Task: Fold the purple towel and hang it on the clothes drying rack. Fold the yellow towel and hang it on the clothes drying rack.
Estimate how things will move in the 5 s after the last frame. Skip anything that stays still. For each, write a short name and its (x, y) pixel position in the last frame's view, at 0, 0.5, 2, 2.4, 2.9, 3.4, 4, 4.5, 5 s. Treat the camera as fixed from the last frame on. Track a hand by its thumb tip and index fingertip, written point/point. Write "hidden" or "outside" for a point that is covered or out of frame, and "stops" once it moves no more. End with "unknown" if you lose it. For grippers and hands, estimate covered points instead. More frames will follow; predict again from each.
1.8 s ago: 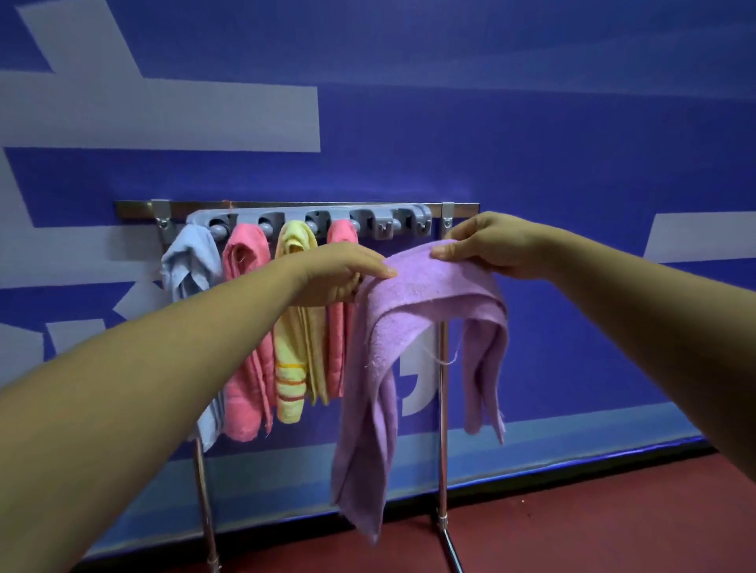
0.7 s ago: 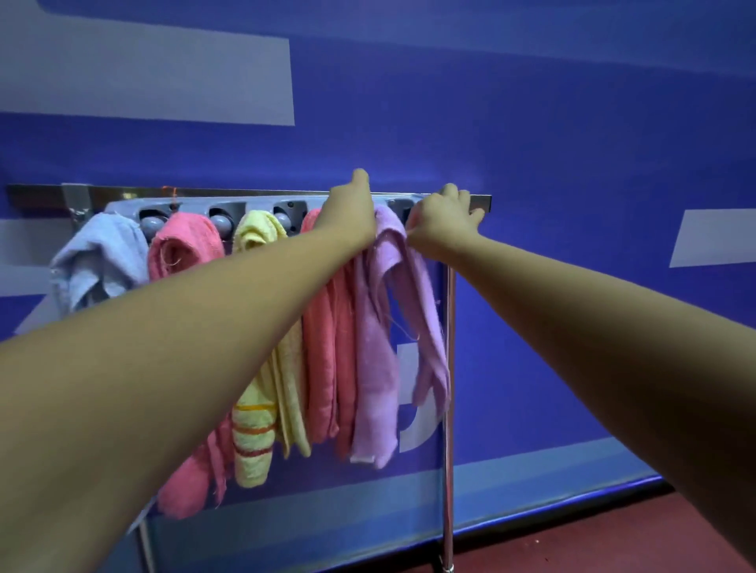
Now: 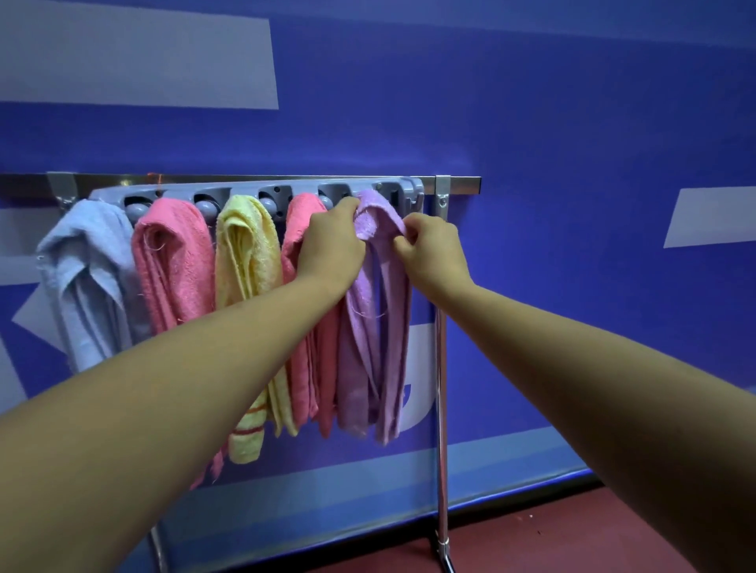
purple towel: (373, 313) (319, 523) stops
left hand: (350, 230)/(359, 210) (363, 411)/(351, 382) outside outside outside outside outside outside outside
right hand: (406, 239)/(403, 250) (399, 370)/(410, 354) outside outside outside outside outside outside outside

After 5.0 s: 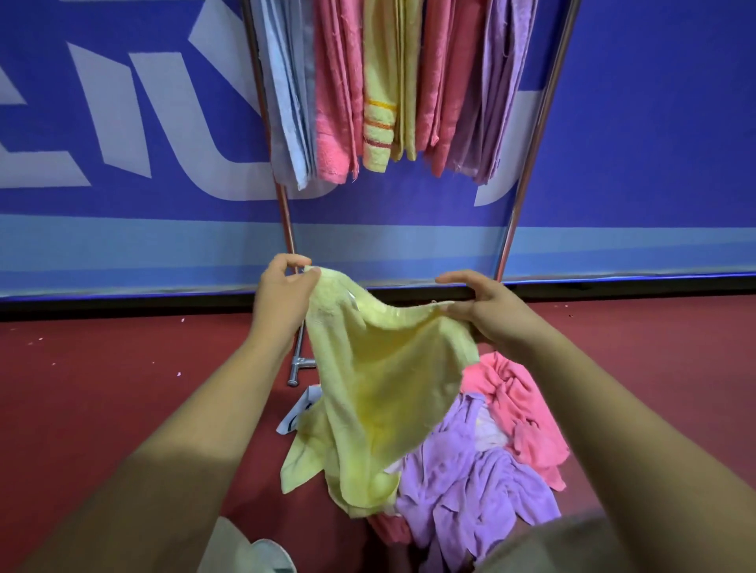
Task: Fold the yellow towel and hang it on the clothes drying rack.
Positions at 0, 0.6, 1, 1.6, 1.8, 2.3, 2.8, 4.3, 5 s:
plain yellow towel: (378, 384) (385, 400) (387, 386) (349, 355) (340, 339) (402, 229) (548, 11) (513, 119) (509, 108)
left hand: (317, 268)/(312, 265) (424, 341)/(407, 304) (391, 290)/(391, 297) (346, 214)/(353, 221) (346, 138)/(360, 148) outside outside outside outside
right hand: (441, 309)/(434, 292) (413, 297)/(427, 299) (415, 309)/(431, 312) (418, 260)/(415, 239) (383, 236)/(379, 191) (490, 108)/(500, 122) outside outside outside

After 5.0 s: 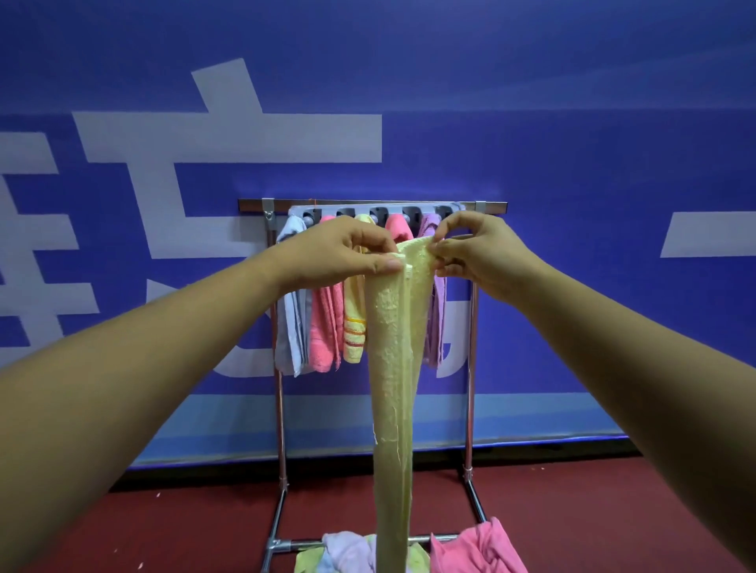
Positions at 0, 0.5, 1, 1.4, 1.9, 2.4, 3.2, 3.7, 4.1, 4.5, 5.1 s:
plain yellow towel: (395, 390) (370, 411) (382, 419) (377, 413) (378, 416) (391, 410) (385, 416) (369, 409) (380, 409) (403, 391) (430, 373)
left hand: (402, 263)/(402, 271) (397, 246)/(386, 258) (380, 286)/(349, 285) (378, 285)/(356, 295) (378, 265)/(353, 271) (380, 266)/(381, 269) (395, 413)/(392, 394) (362, 364)/(375, 356) (400, 352)/(416, 338) (396, 378)/(402, 383) (434, 284)/(449, 283)
right hand: (433, 250)/(436, 244) (395, 261)/(401, 265) (402, 287)/(418, 283) (412, 293)/(431, 290) (403, 274)/(396, 269) (400, 270)/(397, 264) (395, 254)/(396, 253) (473, 327)/(481, 327) (401, 314)/(380, 336) (433, 287)/(438, 298) (461, 287)/(442, 307)

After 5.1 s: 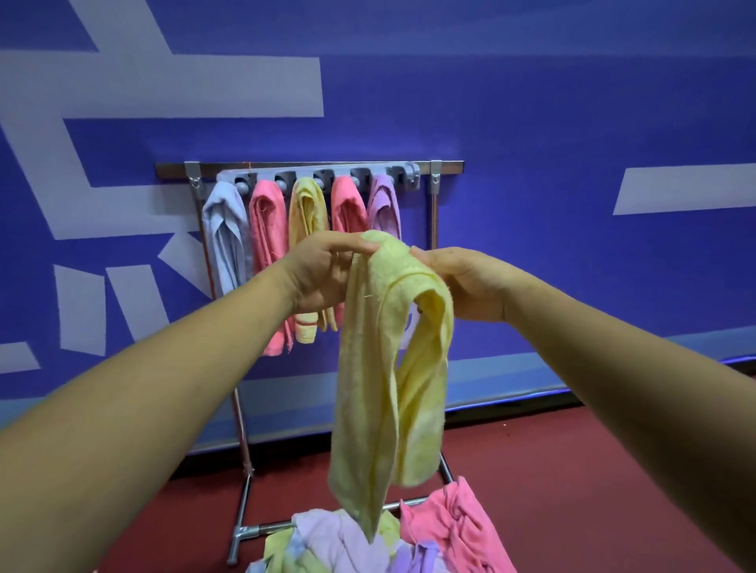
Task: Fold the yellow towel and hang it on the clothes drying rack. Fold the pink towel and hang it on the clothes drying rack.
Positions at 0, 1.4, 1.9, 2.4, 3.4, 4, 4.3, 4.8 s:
plain yellow towel: (378, 354) (416, 248) (417, 256) (391, 310) stops
pale pink towel: (340, 541) (340, 541) (340, 541) (340, 541) (340, 541) (344, 546) (342, 508) (307, 499)
left hand: (377, 253)/(396, 252) (399, 180)/(399, 179) (401, 185)/(405, 185) (354, 284)/(361, 283) (303, 556)/(305, 557) outside (331, 500)/(336, 497) (302, 455)/(300, 452)
right hand: (408, 255)/(389, 280) (433, 188)/(423, 189) (431, 210)/(427, 209) (428, 293)/(433, 303) (361, 547)/(370, 536) outside/(371, 572) (352, 503)/(362, 506) (336, 467)/(339, 457)

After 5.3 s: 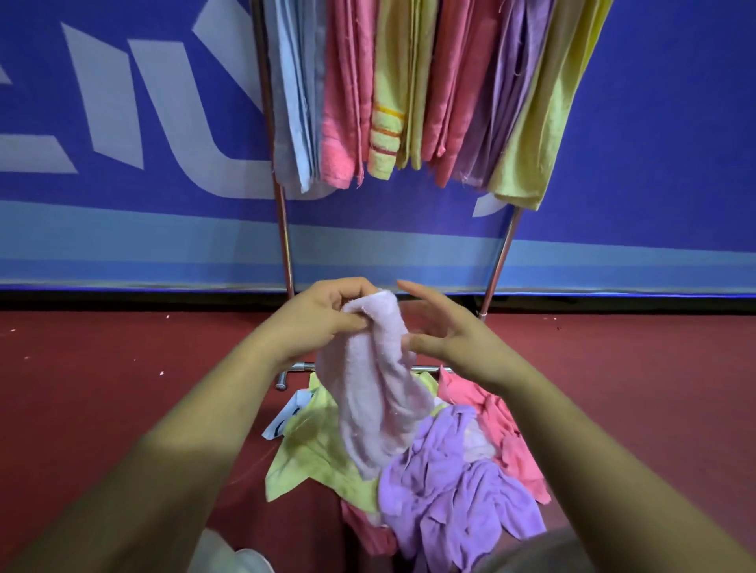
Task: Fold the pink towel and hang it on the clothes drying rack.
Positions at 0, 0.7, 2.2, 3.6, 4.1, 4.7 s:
pale pink towel: (376, 378) (362, 394) (364, 370) (373, 414) (366, 399) (374, 383)
left hand: (366, 326)/(381, 318) (352, 305)/(358, 314) (368, 257)/(355, 281) (404, 343)/(399, 323) (364, 299)/(370, 308) (339, 292)/(338, 295)
right hand: (404, 343)/(398, 291) (403, 312)/(414, 319) (392, 320)/(404, 331) (393, 313)/(405, 318) (414, 366)/(428, 360) (434, 288)/(445, 291)

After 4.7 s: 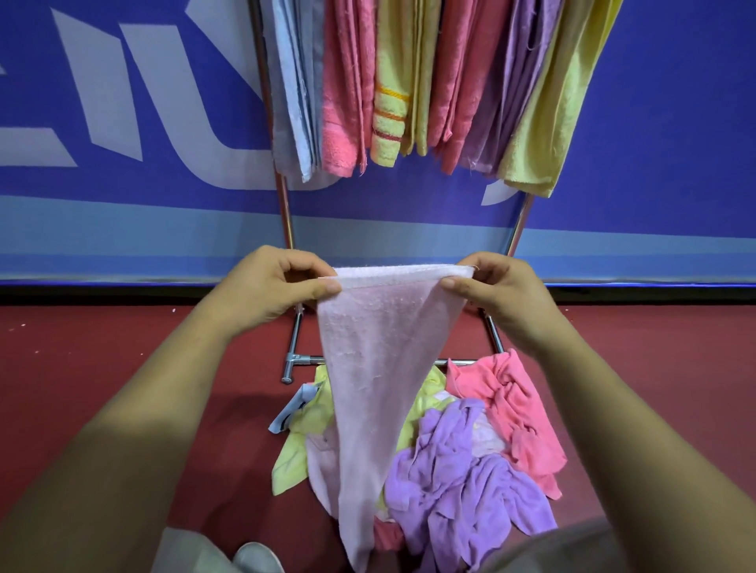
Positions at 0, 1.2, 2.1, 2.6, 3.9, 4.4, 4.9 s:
pale pink towel: (376, 384) (411, 274) (507, 259) (492, 238) (506, 211) (489, 243) (504, 248)
left hand: (340, 286)/(338, 289) outside outside outside outside outside (464, 229)/(466, 215)
right hand: (441, 281)/(452, 284) outside outside outside outside outside outside

